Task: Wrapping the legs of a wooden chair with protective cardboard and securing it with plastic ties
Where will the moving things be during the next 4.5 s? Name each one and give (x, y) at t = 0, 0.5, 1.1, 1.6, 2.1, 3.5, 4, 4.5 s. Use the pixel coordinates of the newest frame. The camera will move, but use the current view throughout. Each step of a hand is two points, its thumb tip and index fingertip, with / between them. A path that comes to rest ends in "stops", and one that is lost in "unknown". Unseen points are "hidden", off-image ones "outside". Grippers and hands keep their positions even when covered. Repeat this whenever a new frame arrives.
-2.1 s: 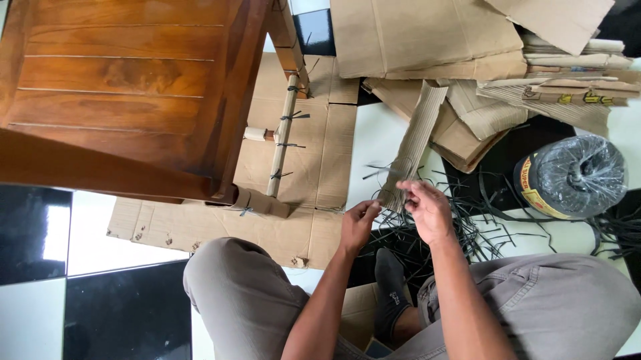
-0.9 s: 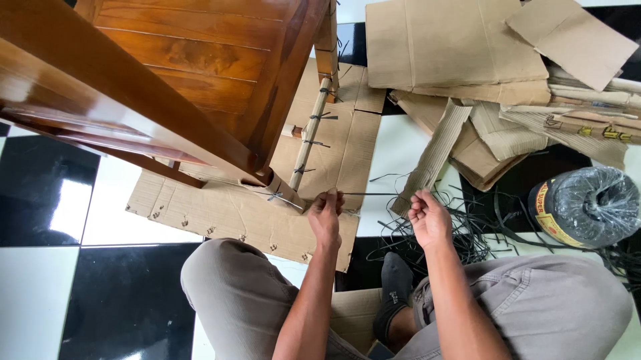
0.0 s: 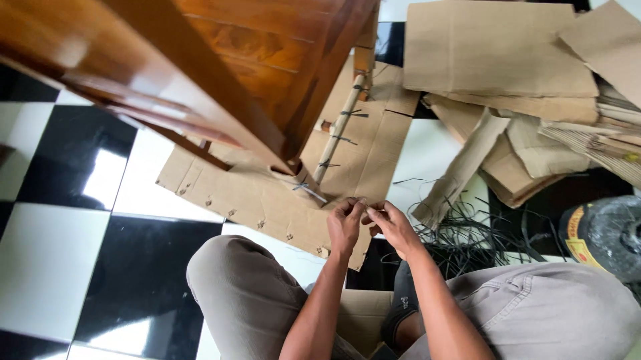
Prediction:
thin black plastic tie: (365, 207) (350, 233) (323, 208) (301, 188) (313, 210) (313, 215) (307, 213) (308, 213)
left hand: (364, 200)/(364, 208) (281, 208)/(289, 213) (285, 179)/(287, 172) (284, 197)/(285, 194) (295, 209)/(299, 211) (310, 214)/(310, 214) (314, 215)/(312, 218) (308, 220)/(308, 215)
right hand: (370, 210)/(367, 208) (354, 192)/(357, 199) (310, 177)/(304, 175) (315, 177)/(322, 186) (325, 206)/(327, 211) (316, 224)/(315, 222) (306, 212)/(310, 210) (309, 211)/(314, 213)

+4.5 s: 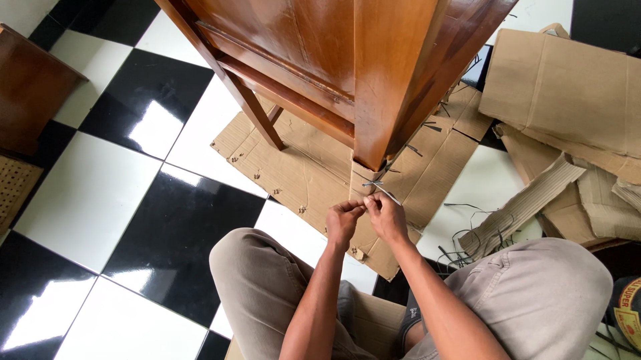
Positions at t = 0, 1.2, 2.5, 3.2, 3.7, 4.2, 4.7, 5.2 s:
left hand: (364, 209)/(365, 204) (363, 209)/(363, 208) (358, 196)/(360, 198) (366, 207)/(363, 197) (364, 206)/(361, 203) (358, 202)/(357, 201) (359, 203)/(358, 202) (372, 209)/(371, 209)
right hand: (366, 201)/(369, 204) (371, 204)/(371, 200) (369, 203)/(372, 200) (370, 205)/(367, 200) (374, 206)/(374, 199) (376, 199)/(378, 197) (379, 195)/(385, 196) (378, 206)/(376, 206)

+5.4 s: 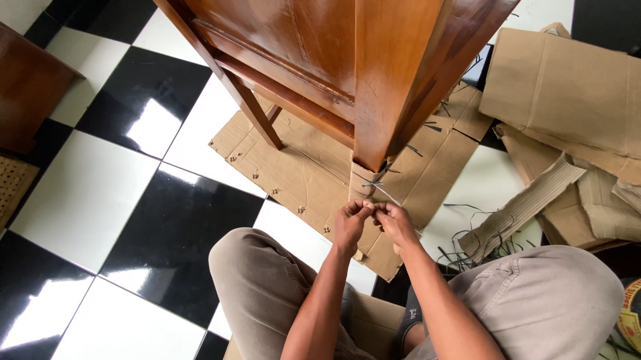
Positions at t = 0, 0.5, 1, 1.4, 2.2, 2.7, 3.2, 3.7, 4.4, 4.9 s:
left hand: (374, 207)/(373, 206) (369, 206)/(367, 206) (373, 207)/(371, 208) (372, 211)/(371, 207) (368, 214)/(371, 205) (366, 211)/(366, 204) (361, 209)/(367, 206) (368, 213)/(371, 210) (369, 209)/(370, 207) (359, 198)/(357, 199)

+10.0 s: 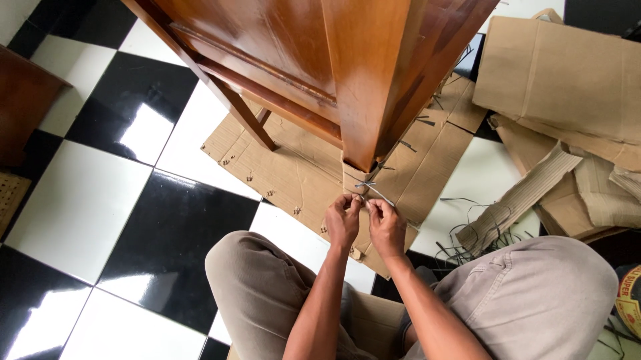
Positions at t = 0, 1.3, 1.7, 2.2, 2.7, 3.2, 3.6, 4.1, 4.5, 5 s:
thin black plastic tie: (364, 200) (363, 203) (368, 205) (367, 204) (365, 206) (361, 209) (363, 211) (393, 223) (424, 234) hidden
left hand: (359, 200)/(361, 201) (356, 198)/(359, 200) (365, 201)/(364, 202) (363, 201)/(363, 199) (366, 200)/(364, 198) (362, 199)/(360, 198) (359, 206)/(356, 203) (391, 223)/(389, 220) (419, 234)/(419, 231) (429, 238)/(429, 234)
right hand: (370, 205)/(370, 203) (370, 209)/(371, 210) (373, 209)/(374, 211) (371, 210)/(371, 212) (367, 215)/(368, 217) (361, 219)/(364, 221) (373, 226)/(376, 228) (400, 231)/(399, 233) (429, 242)/(428, 242) (477, 250)/(478, 249)

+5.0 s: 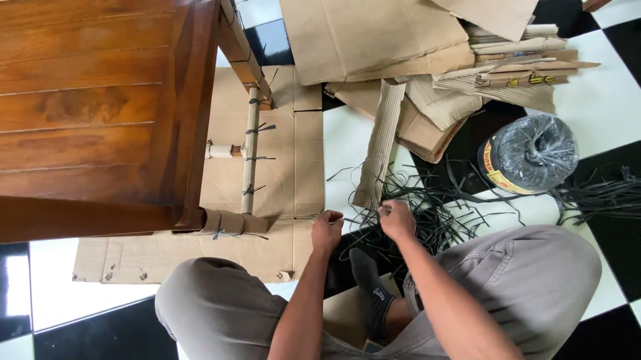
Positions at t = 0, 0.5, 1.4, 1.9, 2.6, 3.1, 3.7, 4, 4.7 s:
black plastic tie: hidden (378, 181) (284, 234) (256, 248) (240, 199) (235, 220) (241, 235) (242, 243) (244, 242)
left hand: (341, 222)/(341, 217) (328, 229)/(328, 225) (291, 239)/(290, 242) (264, 249)/(264, 252) (193, 224)/(179, 212) (209, 233)/(212, 228) (225, 244)/(228, 244) (232, 240)/(235, 245) (238, 240)/(242, 245)
right hand: (382, 209)/(385, 206) (380, 192)/(376, 184) (295, 241)/(295, 234) (279, 247)/(282, 247) (238, 190)/(241, 187) (256, 207)/(256, 208) (252, 228)/(255, 231) (249, 243)/(252, 246) (256, 243)/(256, 248)

